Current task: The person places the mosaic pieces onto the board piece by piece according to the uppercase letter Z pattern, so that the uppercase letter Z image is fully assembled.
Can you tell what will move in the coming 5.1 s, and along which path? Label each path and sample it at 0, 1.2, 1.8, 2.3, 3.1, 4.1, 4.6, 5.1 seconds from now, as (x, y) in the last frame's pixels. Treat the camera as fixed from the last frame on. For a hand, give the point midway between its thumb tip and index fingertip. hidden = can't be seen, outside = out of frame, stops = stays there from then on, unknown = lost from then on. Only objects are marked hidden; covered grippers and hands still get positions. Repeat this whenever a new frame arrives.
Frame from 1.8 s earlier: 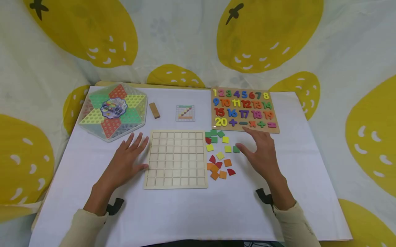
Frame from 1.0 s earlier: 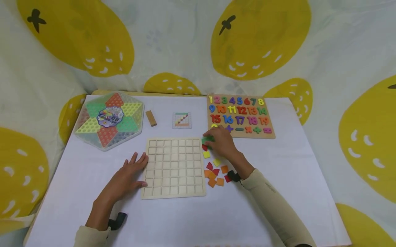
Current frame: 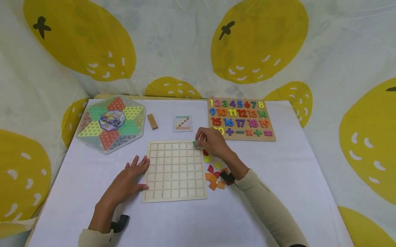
green square tile: (196, 143) (161, 146) stops
green square tile: (211, 142) (211, 142) (211, 142) (211, 142) (211, 144) (170, 145) stops
right hand: (200, 142) (165, 145) (188, 139) (217, 140) (213, 143) (175, 144) (172, 145) (187, 140)

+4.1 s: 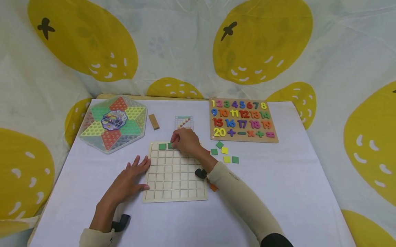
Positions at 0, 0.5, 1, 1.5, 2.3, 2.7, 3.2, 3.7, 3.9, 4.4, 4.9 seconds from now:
green square tile: (214, 152) (214, 152) (214, 152) (214, 152) (207, 149) (186, 146) (176, 146) stops
green square tile: (220, 145) (220, 145) (220, 145) (220, 145) (220, 145) (220, 145) (220, 145) (220, 145) (220, 145) (219, 145) (210, 145)
right hand: (176, 144) (173, 145) (188, 140) (214, 144) (211, 148) (191, 145) (181, 145) (191, 143) (205, 141) (221, 145) (213, 144)

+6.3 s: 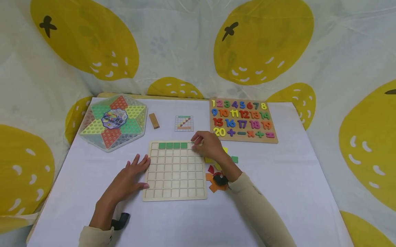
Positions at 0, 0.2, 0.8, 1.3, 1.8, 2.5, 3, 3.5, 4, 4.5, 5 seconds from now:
green square tile: (235, 160) (235, 160) (235, 159) (227, 157) (198, 146) (191, 145) stops
red quarter-circle tile: (207, 152) (207, 152) (207, 152) (207, 152) hidden hidden (207, 151) (202, 148) (191, 152) stops
right hand: (196, 145) (209, 147) (238, 160) (230, 156) (203, 145) (200, 145) (211, 154) (205, 149) (192, 151) (193, 150) (206, 149)

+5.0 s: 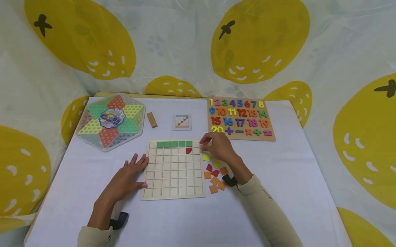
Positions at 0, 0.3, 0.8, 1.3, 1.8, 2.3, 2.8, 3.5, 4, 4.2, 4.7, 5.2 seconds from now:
yellow square tile: (206, 157) (206, 157) (206, 156) (191, 151) (182, 151) stops
red quarter-circle tile: (209, 167) (209, 167) (209, 167) (209, 167) (209, 167) (209, 167) (209, 167) (211, 166) (207, 158) (199, 156) (182, 158) (182, 158)
right hand: (204, 147) (210, 157) (209, 157) (195, 150) (186, 151) (196, 149) (212, 160) (214, 167) (209, 159) (202, 157) (184, 157) (186, 157)

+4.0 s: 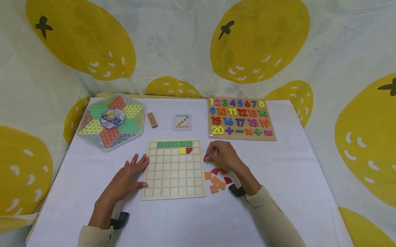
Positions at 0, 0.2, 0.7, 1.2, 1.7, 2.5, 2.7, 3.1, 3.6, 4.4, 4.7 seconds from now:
red quarter-circle tile: (207, 158) (199, 156) (182, 157) stops
yellow square tile: (223, 148) (223, 148) (223, 148) (223, 148) (219, 148) (213, 149) (197, 152) (177, 156) (175, 158) stops
right hand: (209, 158) (202, 156) (184, 157) (186, 157) (213, 147) (215, 149) (201, 151) (182, 155) (178, 159) (214, 169) (217, 172)

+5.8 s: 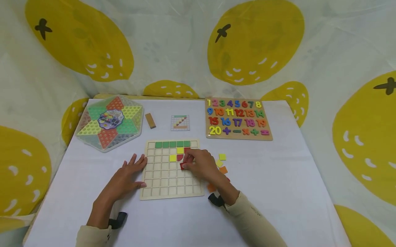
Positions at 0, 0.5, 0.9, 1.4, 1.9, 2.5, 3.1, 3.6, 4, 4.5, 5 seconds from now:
red quarter-circle tile: (183, 166) (172, 167) stops
yellow square tile: (222, 157) (222, 157) (222, 157) (222, 157) (222, 156) (218, 157) (180, 160) (165, 165) stops
right hand: (186, 166) (176, 166) (176, 165) (191, 159) (225, 157) (220, 158) (185, 160) (170, 165) (169, 165) (191, 156) (218, 162)

